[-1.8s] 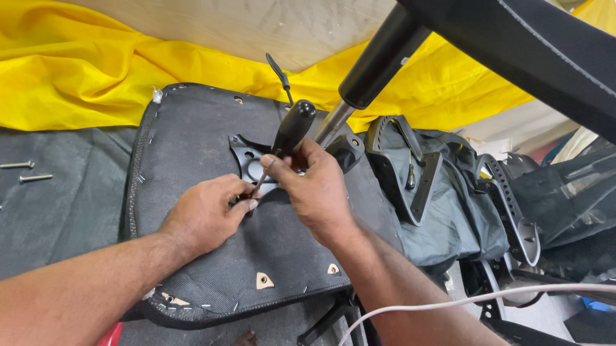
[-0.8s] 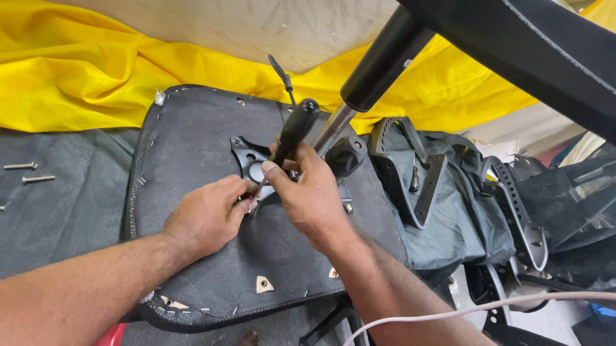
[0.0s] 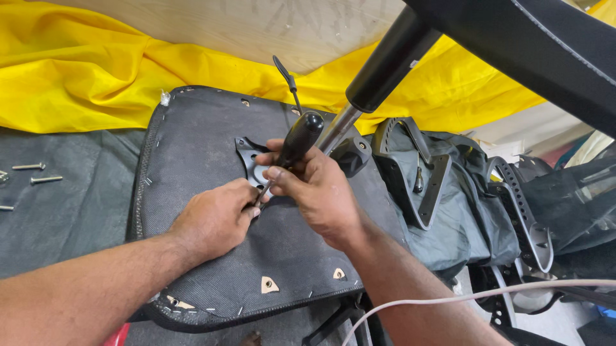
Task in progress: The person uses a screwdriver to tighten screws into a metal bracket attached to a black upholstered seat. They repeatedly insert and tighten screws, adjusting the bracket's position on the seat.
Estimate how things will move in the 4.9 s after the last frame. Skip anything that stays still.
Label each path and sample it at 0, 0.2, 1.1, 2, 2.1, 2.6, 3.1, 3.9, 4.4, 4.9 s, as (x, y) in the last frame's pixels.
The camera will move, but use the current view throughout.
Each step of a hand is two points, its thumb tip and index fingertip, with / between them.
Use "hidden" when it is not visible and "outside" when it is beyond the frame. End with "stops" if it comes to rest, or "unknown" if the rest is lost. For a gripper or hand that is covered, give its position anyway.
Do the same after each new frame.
black-handled screwdriver: (295, 147) (289, 137) (285, 145) (287, 147) (294, 152) (291, 143) (284, 139) (292, 161) (286, 146) (285, 143)
right hand: (269, 168)/(269, 143) (269, 160)/(271, 145) (262, 172)/(276, 163) (265, 179)/(275, 164) (262, 172)/(275, 149) (270, 166)/(277, 139) (272, 166)/(273, 138) (267, 179)/(278, 169) (263, 171)/(277, 160) (272, 167)/(279, 155)

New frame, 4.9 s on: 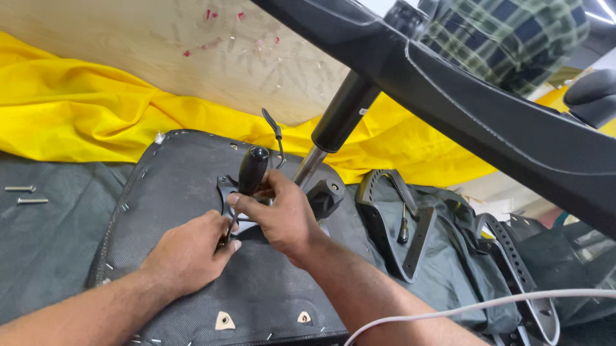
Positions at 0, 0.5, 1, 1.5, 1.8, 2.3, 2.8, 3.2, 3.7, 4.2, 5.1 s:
black-handled screwdriver: (249, 179) (245, 186) (268, 181) (261, 169) (261, 169) (263, 167) (256, 163) (267, 167) (260, 169) (269, 177) (269, 174)
left hand: (233, 242)/(230, 233) (221, 240)/(228, 229) (226, 238)/(229, 223) (226, 236)/(232, 223) (225, 238)/(230, 227) (228, 237)/(235, 224) (233, 238)/(239, 226) stops
right hand: (233, 200)/(245, 191) (222, 210)/(233, 199) (239, 202)/(254, 196) (232, 180)/(243, 167) (231, 187)/(244, 175) (236, 183)/(249, 169) (240, 181)/(243, 162) (246, 181)/(251, 158) (251, 194)/(247, 173) (253, 197)/(249, 179) (242, 191)/(252, 179)

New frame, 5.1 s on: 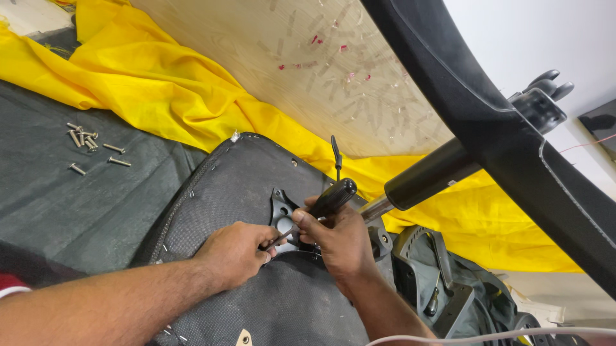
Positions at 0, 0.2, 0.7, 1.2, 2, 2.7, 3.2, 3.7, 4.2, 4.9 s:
black-handled screwdriver: (325, 203) (319, 196) (322, 203) (320, 207) (324, 205) (321, 200) (325, 205) (320, 203) (313, 196) (317, 203)
left hand: (274, 255)/(280, 246) (274, 254)/(276, 245) (268, 254)/(272, 250) (266, 253)/(270, 254) (268, 252)/(271, 252) (267, 255)/(270, 248) (265, 258)/(270, 248) (262, 255)/(267, 245) stops
right hand: (295, 212)/(306, 201) (304, 212)/(305, 187) (304, 220)/(308, 198) (302, 227)/(311, 195) (304, 221)/(309, 201) (306, 215)/(310, 190) (301, 218)/(309, 201) (289, 214)/(299, 201) (295, 214)/(298, 194) (294, 218)/(292, 198)

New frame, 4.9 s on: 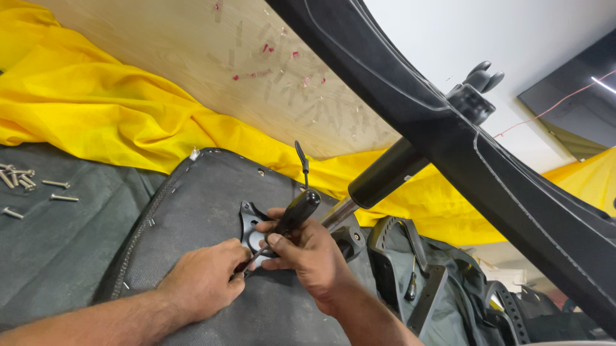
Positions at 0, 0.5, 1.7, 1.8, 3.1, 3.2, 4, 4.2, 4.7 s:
black-handled screwdriver: (294, 216) (297, 214) (294, 223) (292, 220) (281, 220) (278, 226) (286, 222) (280, 222) (280, 225)
left hand: (243, 278)/(249, 265) (246, 276)/(250, 262) (251, 273)/(243, 264) (251, 270)/(241, 263) (244, 274)/(233, 272) (243, 274)/(234, 270) (242, 276)/(237, 275) stops
right hand: (272, 235)/(268, 214) (267, 236)/(276, 226) (269, 236)/(268, 229) (267, 236)/(266, 226) (256, 241)/(260, 224) (254, 245)/(255, 221) (259, 240)/(273, 221) (261, 245)/(263, 220) (255, 246)/(259, 230)

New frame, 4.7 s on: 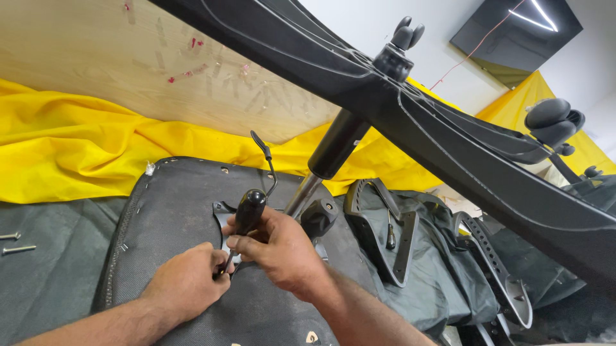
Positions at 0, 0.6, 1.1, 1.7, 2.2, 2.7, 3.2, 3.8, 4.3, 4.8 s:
black-handled screwdriver: (246, 216) (258, 213) (247, 212) (248, 209) (252, 213) (257, 209) (246, 210) (251, 207) (260, 216) (262, 210)
right hand: (227, 242)/(227, 227) (238, 231)/(237, 217) (239, 235)/(231, 210) (240, 232)/(235, 213) (242, 237)/(236, 218) (245, 233)/(242, 213) (233, 236)/(237, 221) (234, 235)/(238, 223) (230, 240)/(245, 232) (239, 234)/(241, 222)

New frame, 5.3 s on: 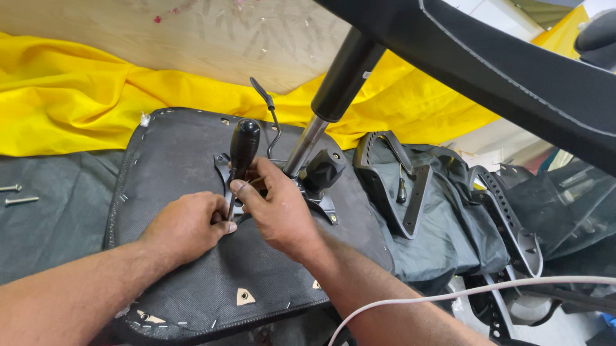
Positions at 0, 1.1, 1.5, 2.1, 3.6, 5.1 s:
black-handled screwdriver: (242, 154) (248, 154) (234, 153) (250, 159) (257, 164) (247, 161)
right hand: (232, 185)/(234, 174) (230, 179)/(231, 164) (230, 181)/(225, 162) (240, 187)/(235, 167) (246, 187)/(244, 167) (235, 190)/(253, 171)

